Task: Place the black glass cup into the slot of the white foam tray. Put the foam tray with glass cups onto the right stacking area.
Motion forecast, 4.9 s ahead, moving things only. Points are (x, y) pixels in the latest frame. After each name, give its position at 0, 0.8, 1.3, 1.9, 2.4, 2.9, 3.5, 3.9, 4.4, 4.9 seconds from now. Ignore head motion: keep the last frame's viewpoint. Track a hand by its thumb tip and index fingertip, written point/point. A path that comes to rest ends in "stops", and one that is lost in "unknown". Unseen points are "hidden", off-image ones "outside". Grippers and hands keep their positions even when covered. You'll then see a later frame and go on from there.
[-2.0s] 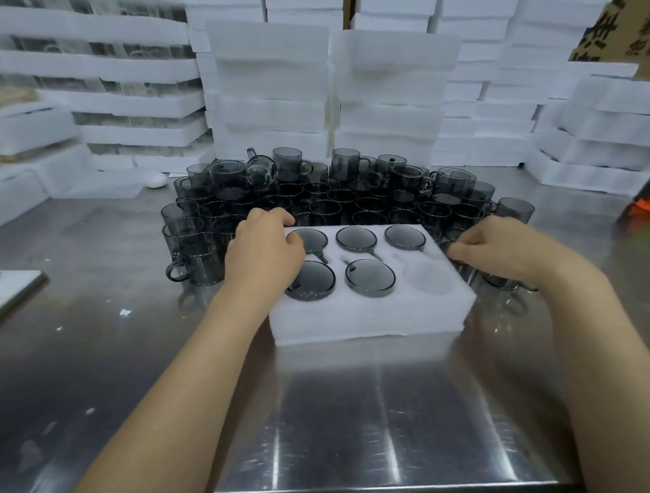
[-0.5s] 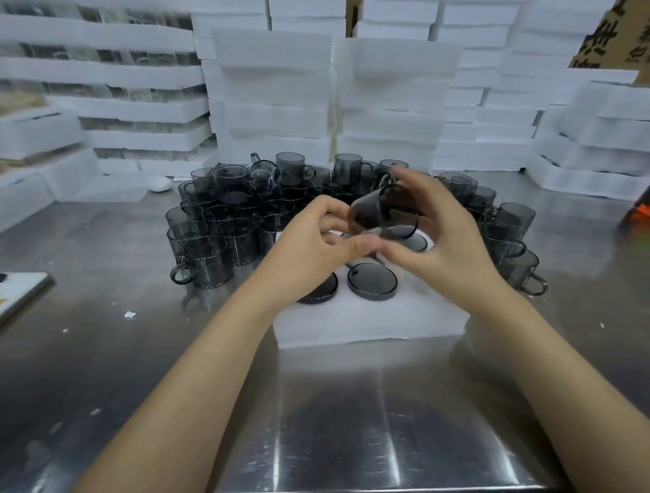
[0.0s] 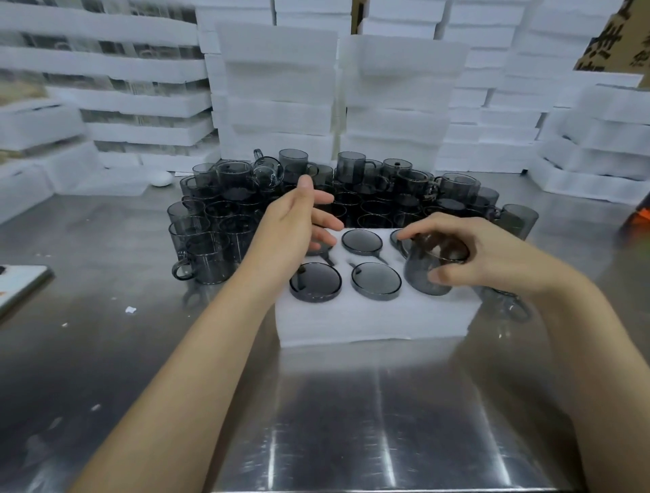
white foam tray: (376, 288) (376, 288) (376, 288) (363, 195) (481, 128) (609, 205) (581, 206) (567, 199) (494, 186) (494, 183)
black glass cup: (435, 263) (433, 274) (432, 279) (434, 163) (561, 154) outside (639, 214) (620, 203) (537, 180) (532, 176)
left hand: (304, 172)/(334, 195) (319, 205)/(341, 209) (308, 240)/(278, 286) (301, 171)/(316, 180) (405, 221)/(390, 194) (436, 273)/(439, 248) (426, 275)/(436, 275) (428, 276)/(442, 292) (433, 273)/(441, 294) (430, 272)/(423, 295)
right hand: (423, 278)/(397, 243) (385, 267)/(367, 234) (439, 229)/(440, 243) (416, 218)/(421, 176) (491, 192)/(511, 179) (589, 233)/(607, 206) (580, 236)/(613, 210) (569, 218)/(589, 195) (524, 214)/(519, 190) (565, 162)/(550, 146)

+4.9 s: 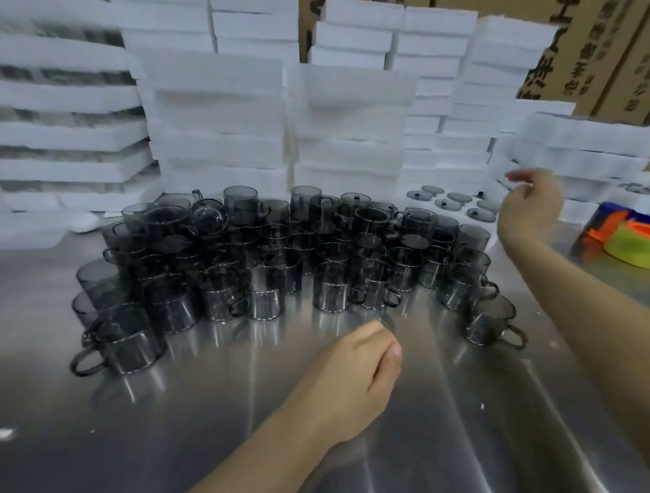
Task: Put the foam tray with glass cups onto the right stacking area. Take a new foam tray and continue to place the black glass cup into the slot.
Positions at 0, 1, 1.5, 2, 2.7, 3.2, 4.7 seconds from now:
white foam tray: (351, 85) (435, 426) (336, 399) (348, 366) (356, 365) (360, 358) (371, 372)
black glass cup: hidden hidden hidden hidden (411, 233) (422, 219) (291, 302)
left hand: (399, 342)/(394, 367) (225, 256)/(244, 256) (201, 251)/(215, 261) (250, 294)/(236, 309) (257, 306)/(251, 321) (260, 299)/(260, 306) (303, 312)/(304, 255)
right hand: (524, 196)/(507, 179) outside/(296, 449) (246, 337)/(261, 340) (385, 278)/(376, 278) (401, 245)/(413, 257) (414, 232)/(429, 239) (314, 335)/(304, 275)

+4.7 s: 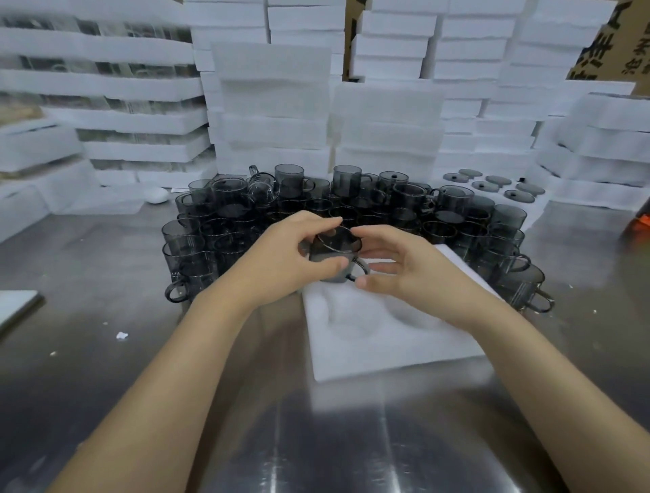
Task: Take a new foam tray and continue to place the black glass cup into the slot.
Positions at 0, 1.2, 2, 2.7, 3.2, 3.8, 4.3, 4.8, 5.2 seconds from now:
black glass cup: (525, 288) (525, 288) (519, 292) (506, 197) (474, 197) (366, 254) (354, 267) (388, 231) (377, 233)
left hand: (346, 259)/(348, 214) (343, 263)/(343, 251) (340, 259)/(337, 242) (342, 261)/(341, 249) (367, 263)/(355, 195) (363, 246)/(373, 227) (345, 254)/(370, 239) (301, 222)/(325, 205) (348, 225)/(354, 205)
right hand: (354, 280)/(347, 231) (352, 277)/(334, 256) (488, 286)/(525, 278) (474, 220)/(490, 177) (438, 222)/(470, 160) (347, 284)/(355, 215) (338, 285)/(338, 223) (367, 256)/(382, 204) (357, 256)/(377, 201)

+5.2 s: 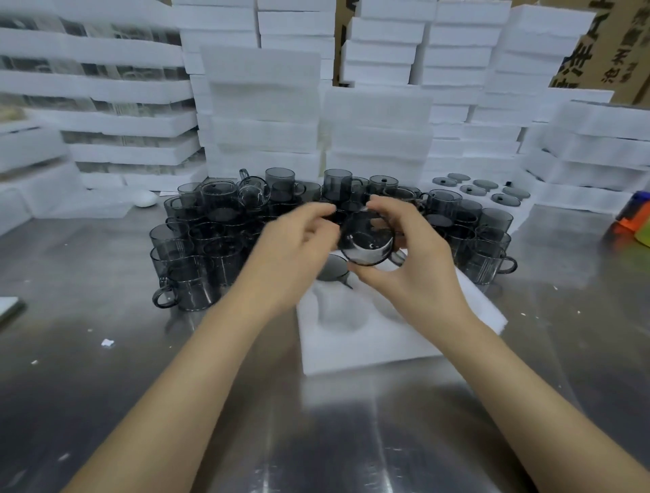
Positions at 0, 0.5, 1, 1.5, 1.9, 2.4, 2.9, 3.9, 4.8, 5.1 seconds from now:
black glass cup: (367, 238) (338, 261) (338, 264) (370, 242) (379, 244) (372, 262) (370, 267) (378, 267) stops
black glass cup: hidden hidden hidden hidden hidden hidden (261, 255) (370, 236) (433, 238) (426, 247)
left hand: (338, 229)/(345, 209) (324, 251)/(346, 231) (322, 248)/(340, 239) (256, 242)/(275, 234) (248, 246)/(268, 236) (239, 250)/(247, 250) (261, 256)/(274, 243) (346, 255)/(344, 192) (310, 216)/(304, 227) (250, 242)/(240, 240)
right hand: (348, 260)/(367, 206) (347, 272)/(331, 225) (343, 277)/(323, 228) (358, 266)/(366, 214) (361, 253)/(380, 204) (363, 266)/(359, 219) (354, 277)/(354, 246) (360, 259)/(375, 205) (414, 242)/(432, 223) (405, 256)/(428, 217)

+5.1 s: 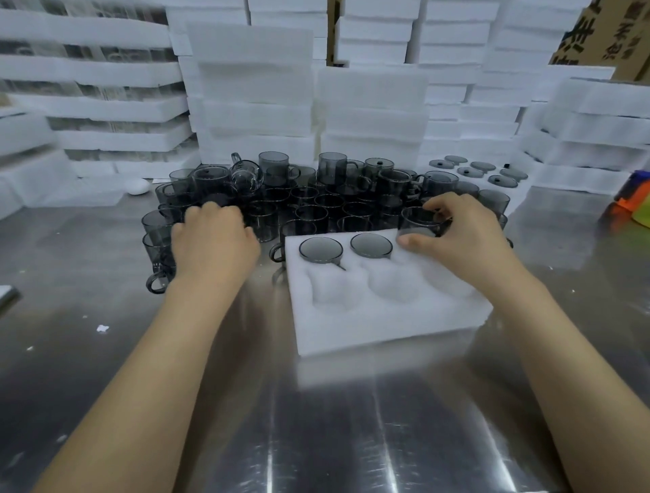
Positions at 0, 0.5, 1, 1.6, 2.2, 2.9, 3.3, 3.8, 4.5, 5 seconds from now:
black glass cup: (420, 228) (417, 239) (413, 240) (400, 236) stops
black glass cup: hidden (224, 251) (246, 224) (330, 197) (360, 216) (327, 213) (336, 240) (309, 266) (307, 270) (306, 281)
black glass cup: (173, 269) (173, 269) (173, 269) (173, 269) (173, 269) (173, 269) (173, 269) (169, 267) (235, 224) (278, 197)
left hand: (243, 225)/(234, 223) (230, 255)/(240, 244) (239, 225)/(256, 199) (302, 217)/(330, 202) (328, 230)/(346, 160) (359, 243)/(312, 210) (306, 234)/(298, 194) (214, 255)/(223, 255) (239, 224)/(246, 185) (267, 213)/(286, 153)
right hand: (399, 237)/(423, 197) (403, 237)/(409, 207) (402, 240)/(403, 219) (383, 228)/(397, 202) (365, 239)/(369, 183) (348, 230)/(353, 182) (324, 253)/(338, 187) (310, 284)/(287, 231) (313, 292)/(286, 240) (292, 299)/(285, 253)

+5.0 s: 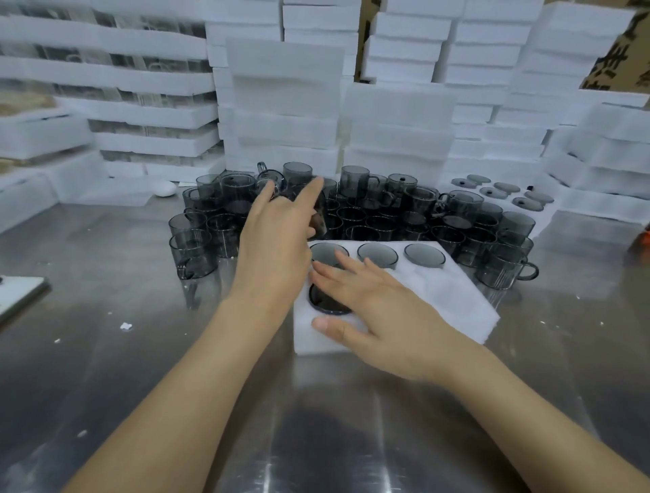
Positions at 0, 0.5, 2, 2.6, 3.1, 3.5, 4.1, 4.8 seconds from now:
black glass cup: (330, 296) (342, 296) (342, 296) (342, 296) (342, 296) (342, 296) (342, 296) (352, 302)
black glass cup: (310, 211) (398, 231) (388, 291) (394, 293) (394, 293) (394, 293) (394, 293) (411, 298)
black glass cup: (193, 256) (193, 256) (248, 244) (373, 235) (406, 233) (465, 241) (459, 290) (469, 294)
left hand: (291, 224)/(315, 167) (366, 237)/(404, 185) (280, 260)/(263, 224) (402, 260)/(363, 209) (413, 268)/(391, 198) (372, 218)/(355, 203) (348, 208)/(347, 222) (330, 250)/(316, 305)
right hand: (313, 313)/(307, 265) (372, 258)/(400, 187) (371, 286)/(348, 253) (375, 273)/(377, 197) (384, 257)/(402, 193) (432, 229)/(440, 186) (418, 249)/(412, 226) (433, 252)/(434, 244)

